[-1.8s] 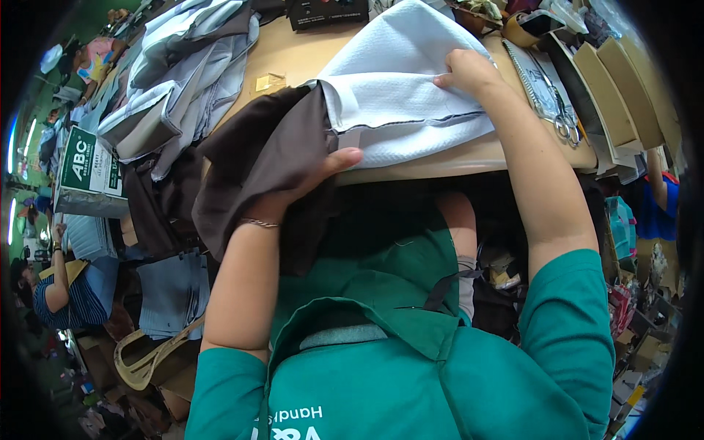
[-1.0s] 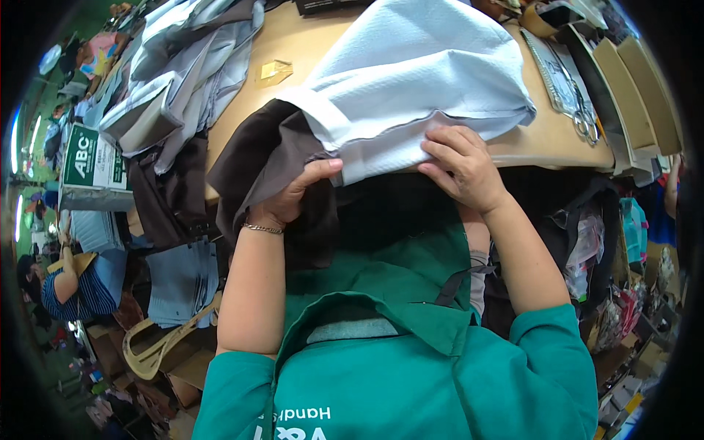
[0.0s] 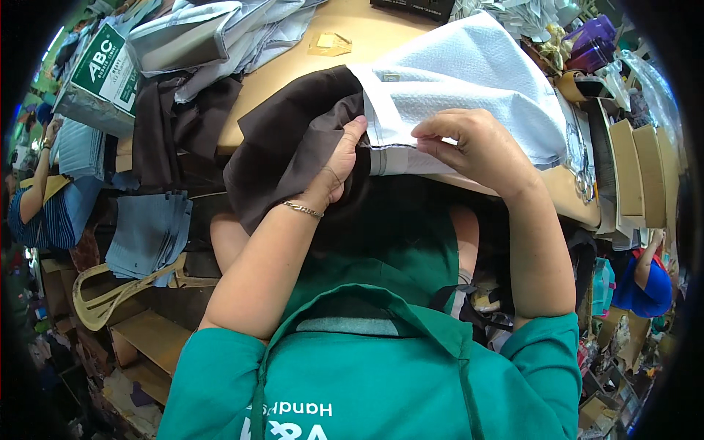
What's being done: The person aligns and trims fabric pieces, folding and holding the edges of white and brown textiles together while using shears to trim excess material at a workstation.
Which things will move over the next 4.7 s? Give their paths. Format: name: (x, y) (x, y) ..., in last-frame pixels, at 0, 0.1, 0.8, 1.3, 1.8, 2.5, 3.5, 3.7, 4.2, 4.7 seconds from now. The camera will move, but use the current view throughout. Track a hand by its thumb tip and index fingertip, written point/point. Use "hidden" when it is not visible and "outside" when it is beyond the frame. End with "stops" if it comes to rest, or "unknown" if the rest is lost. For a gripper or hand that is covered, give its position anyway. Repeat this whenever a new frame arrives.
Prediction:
metal shears: (582, 163) (582, 163) (578, 154) (595, 210) (551, 225) (536, 204) (468, 176) (469, 177) (585, 149) (586, 169)
left hand: (356, 116)/(365, 118) (357, 114)/(367, 115) (323, 113)/(340, 114) (334, 111)/(350, 115) (329, 110)/(346, 113) (331, 108)/(349, 104) (368, 120)/(382, 110) (366, 120)/(381, 110) (350, 124)/(366, 118) (379, 127)/(386, 123)
right hand: (429, 146)/(423, 135) (441, 144)/(437, 132) (581, 179)/(583, 180) (583, 249)/(579, 235) (552, 296)/(578, 255) (546, 270)/(565, 229) (512, 246)/(516, 194) (510, 246)/(517, 200) (586, 227)/(573, 191) (587, 187)/(596, 190)

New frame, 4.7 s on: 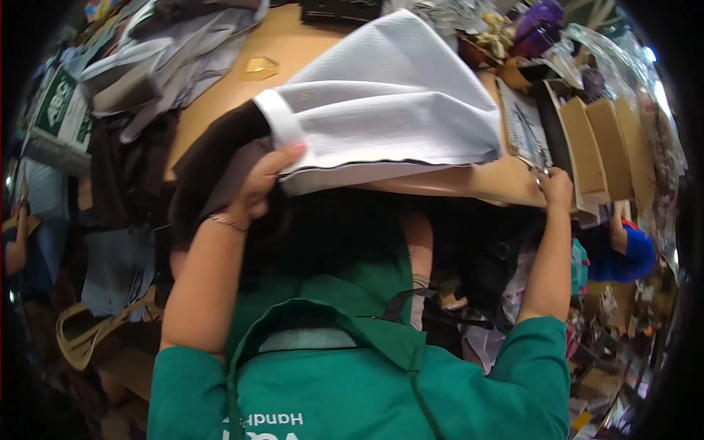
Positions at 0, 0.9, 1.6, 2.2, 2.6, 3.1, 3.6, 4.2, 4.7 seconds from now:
white bag with brown lining: (347, 121) (347, 96) (341, 110) (337, 115) (338, 113) (341, 116) (336, 112) (342, 115) (341, 114)
left hand: (301, 147)/(311, 141) (326, 107)/(319, 99) (311, 135)/(311, 135) (307, 153)/(298, 148) (318, 131)/(307, 111) (289, 207)/(279, 168) (311, 110)/(291, 110) (315, 119)/(314, 110) (315, 134)/(317, 125)
right hand: (538, 170)/(548, 171) (340, 139)/(337, 122) (337, 165)/(328, 152) (335, 176)/(328, 164) (334, 165)/(326, 154) (330, 166)/(325, 155) (321, 165)/(321, 159) stops

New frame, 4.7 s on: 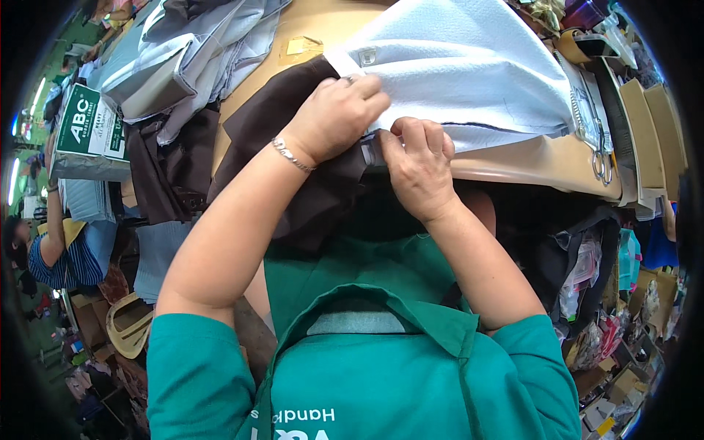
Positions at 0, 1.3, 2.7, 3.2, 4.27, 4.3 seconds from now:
left hand: (374, 116)/(376, 106) (372, 151)/(381, 111) (377, 148)/(385, 110) (373, 146)/(383, 109) (372, 158)/(384, 110) (373, 158)/(384, 110)
right hand: (387, 152)/(387, 145) (393, 149)/(383, 135) (392, 160)/(385, 136) (394, 158)/(380, 129) (388, 176)/(380, 143) (389, 176)/(380, 144)

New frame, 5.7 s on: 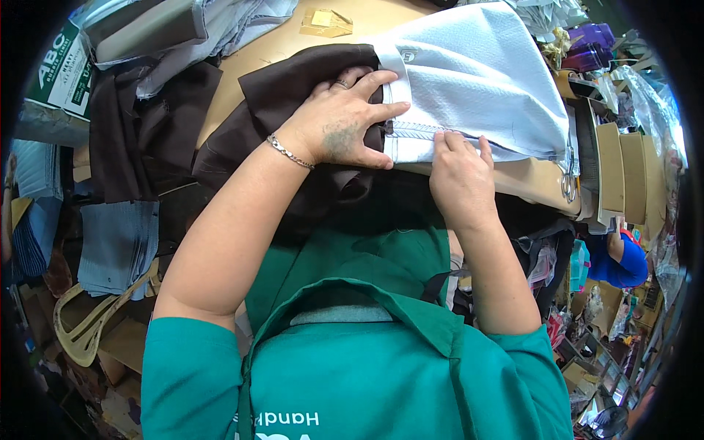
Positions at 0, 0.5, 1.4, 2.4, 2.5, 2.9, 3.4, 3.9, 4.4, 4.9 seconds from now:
white bag with brown lining: (418, 97) (420, 96) (419, 96) (420, 99) (422, 99) (410, 86) (407, 91) (419, 94) (439, 110) (440, 135)
right hand: (441, 155)/(443, 137) (457, 158)/(460, 137) (465, 160)/(465, 139) (431, 157)/(434, 136) (452, 154)/(454, 135) (387, 184)/(396, 170) (344, 189)/(355, 193) (362, 189)/(361, 184) (364, 235)/(377, 229) (482, 224)/(492, 207)

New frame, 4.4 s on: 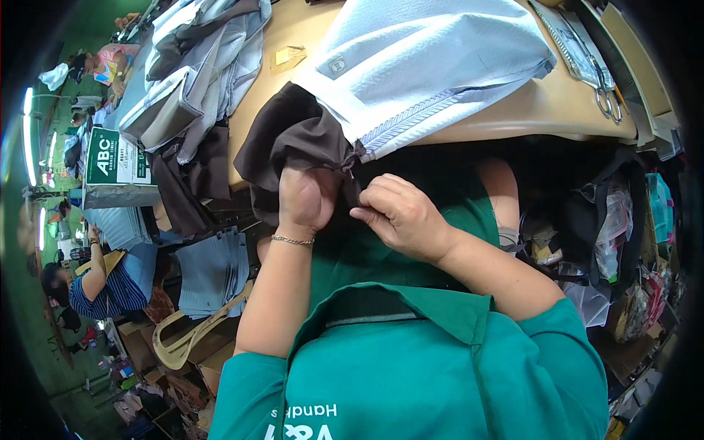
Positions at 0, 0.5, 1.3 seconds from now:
white bag with brown lining: (380, 82) (410, 102) (425, 109)
left hand: (302, 143)/(322, 127) (408, 116)/(413, 101) (420, 165)/(408, 130)
right hand: (356, 218)/(365, 210) (442, 173)/(447, 150) (501, 23)/(519, 9)

